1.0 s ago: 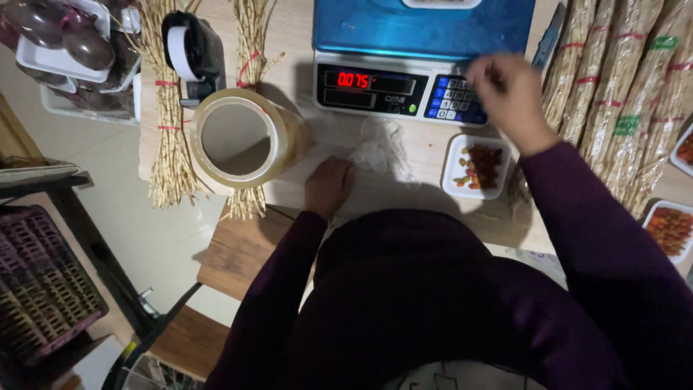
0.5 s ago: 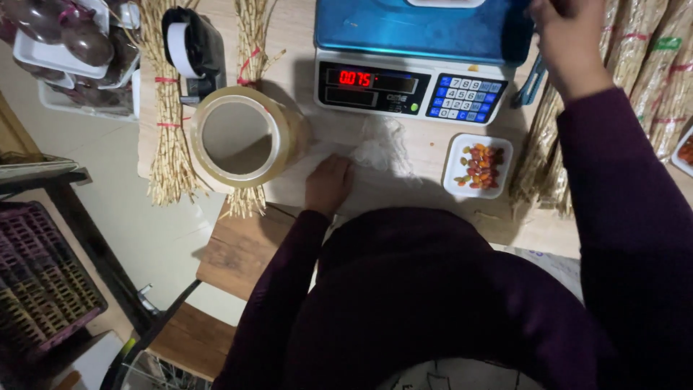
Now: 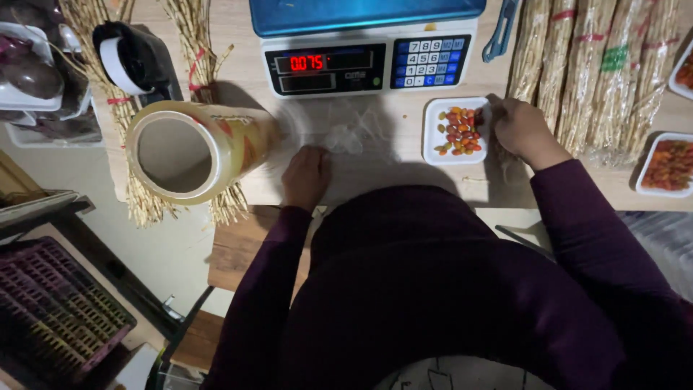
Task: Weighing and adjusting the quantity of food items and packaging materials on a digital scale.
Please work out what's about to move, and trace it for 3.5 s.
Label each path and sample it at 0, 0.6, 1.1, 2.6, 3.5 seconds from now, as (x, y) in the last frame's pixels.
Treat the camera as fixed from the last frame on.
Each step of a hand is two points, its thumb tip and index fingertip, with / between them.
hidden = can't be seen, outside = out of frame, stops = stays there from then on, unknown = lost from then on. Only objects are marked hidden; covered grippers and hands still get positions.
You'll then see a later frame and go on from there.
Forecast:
small red chili pepper: hidden (467, 132) (492, 99) hidden hidden
right hand: (504, 122)/(497, 109) (469, 144)/(468, 135) (496, 107)/(500, 94) outside unknown

